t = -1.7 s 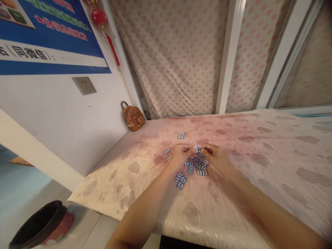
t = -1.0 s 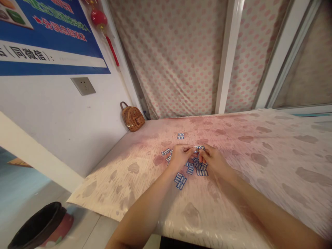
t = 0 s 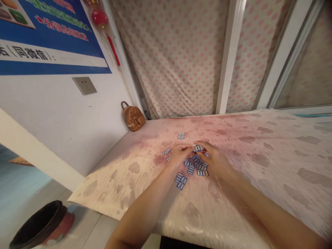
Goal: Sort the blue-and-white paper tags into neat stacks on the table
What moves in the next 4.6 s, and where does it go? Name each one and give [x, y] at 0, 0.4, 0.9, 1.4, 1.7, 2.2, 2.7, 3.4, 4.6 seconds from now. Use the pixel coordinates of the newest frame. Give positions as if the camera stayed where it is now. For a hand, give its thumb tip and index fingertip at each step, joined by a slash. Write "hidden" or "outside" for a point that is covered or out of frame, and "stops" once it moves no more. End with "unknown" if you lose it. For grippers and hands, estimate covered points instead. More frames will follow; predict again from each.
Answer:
right hand: [200, 153]/[194, 144] [199, 152]/[194, 145] [200, 151]/[196, 146] [198, 152]/[193, 148] [199, 151]/[196, 145] [203, 144]/[201, 149] [204, 142]/[203, 146] [199, 150]/[196, 143] [198, 150]/[197, 145]

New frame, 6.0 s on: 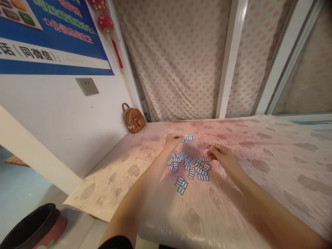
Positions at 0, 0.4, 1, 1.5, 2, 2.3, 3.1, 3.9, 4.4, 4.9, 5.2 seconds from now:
stack of blue-and-white paper tags: hidden hidden hidden hidden hidden hidden hidden [199, 161] [198, 158] [203, 151] [202, 150]
blue-and-white paper tag: hidden hidden hidden hidden hidden hidden [184, 159] [194, 156] [190, 153] [186, 150] [192, 153]
right hand: [207, 146]/[206, 149] [210, 149]/[209, 152] [213, 150]/[210, 153] [212, 151]/[209, 154] [215, 149]/[212, 152] [216, 149]/[214, 151] [205, 161]/[207, 164] [203, 155]/[201, 156] [204, 159]/[202, 161] [210, 153]/[207, 156] [208, 152]/[208, 155]

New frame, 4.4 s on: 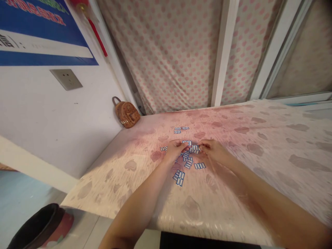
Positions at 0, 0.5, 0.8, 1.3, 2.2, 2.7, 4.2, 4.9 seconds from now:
stack of blue-and-white paper tags: [195, 148] [200, 140] [199, 139] [199, 140] [199, 140] [199, 138] [193, 144] [194, 145]
left hand: [190, 143]/[188, 147] [185, 142]/[184, 143] [190, 143]/[188, 146] [189, 144]/[184, 148] [162, 145]/[163, 147] [175, 144]/[173, 145] [195, 146]/[187, 147] [196, 145]/[190, 148]
right hand: [201, 148]/[198, 151] [206, 142]/[204, 145] [205, 141]/[204, 144] [206, 147]/[205, 146] [205, 141]/[203, 143] [206, 140]/[204, 142] [198, 143]/[199, 145] [196, 140]/[199, 149]

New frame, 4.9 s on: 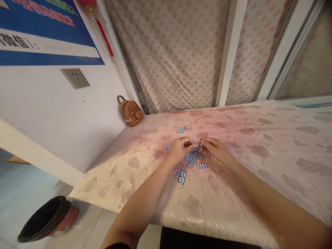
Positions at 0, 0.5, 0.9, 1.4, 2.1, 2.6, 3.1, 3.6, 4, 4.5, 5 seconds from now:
stack of blue-and-white paper tags: [197, 145] [197, 142] [196, 142] [197, 141] [199, 140] [198, 141] [198, 142] [198, 141] [199, 141] [206, 137] [208, 136]
left hand: [199, 145]/[193, 148] [200, 147]/[196, 140] [200, 148]/[198, 139] [200, 146]/[198, 139] [197, 141]/[194, 143] [198, 141]/[194, 144] [199, 143]/[194, 145] [199, 141]/[195, 145] [197, 140]/[196, 144] [180, 139]/[181, 140] [193, 151]/[190, 149]
right hand: [199, 140]/[202, 149] [199, 141]/[202, 149] [198, 141]/[202, 150] [199, 141]/[203, 150] [198, 146]/[195, 139] [198, 147]/[194, 137] [201, 138]/[200, 144] [199, 140]/[199, 146] [199, 140]/[199, 146] [207, 137]/[208, 138] [209, 136]/[210, 138]

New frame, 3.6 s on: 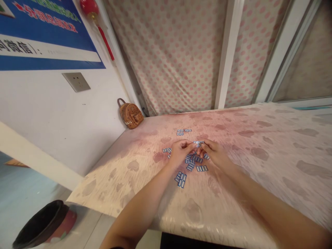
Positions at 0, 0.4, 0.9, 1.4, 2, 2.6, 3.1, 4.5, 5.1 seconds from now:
stack of blue-and-white paper tags: [198, 144] [198, 144] [205, 140] [208, 138] [201, 143] [199, 144] [199, 145] [200, 141] [200, 141]
blue-and-white paper tag: hidden hidden hidden [185, 150] [192, 144] hidden hidden hidden hidden
left hand: [198, 144]/[195, 147] [196, 143]/[195, 146] [179, 141]/[181, 143] [192, 154]/[189, 151] [190, 146]/[188, 148] [197, 145]/[196, 147] [198, 146]/[197, 148] [176, 148]/[174, 147] [173, 146]/[173, 145]
right hand: [198, 143]/[199, 148] [199, 143]/[199, 148] [206, 140]/[207, 141] [208, 138]/[210, 140] [204, 142]/[207, 145] [202, 143]/[204, 146] [201, 144]/[203, 147] [205, 142]/[205, 145] [205, 142]/[204, 145]

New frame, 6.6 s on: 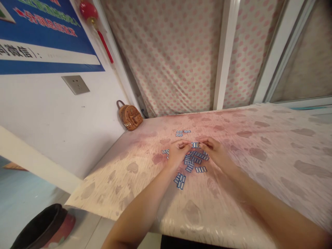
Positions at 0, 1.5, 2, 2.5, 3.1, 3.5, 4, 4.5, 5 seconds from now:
blue-and-white paper tag: [165, 151] [165, 151] [165, 151] [165, 151] [165, 151] [165, 151] [166, 150] [171, 152] [178, 145]
left hand: [193, 144]/[192, 145] [195, 147]/[191, 147] [195, 146]/[195, 147] [196, 145]/[197, 148] [196, 145]/[196, 149] [161, 151]/[160, 149] [162, 150]/[163, 149] [168, 152]/[167, 150] [176, 147]/[176, 147]

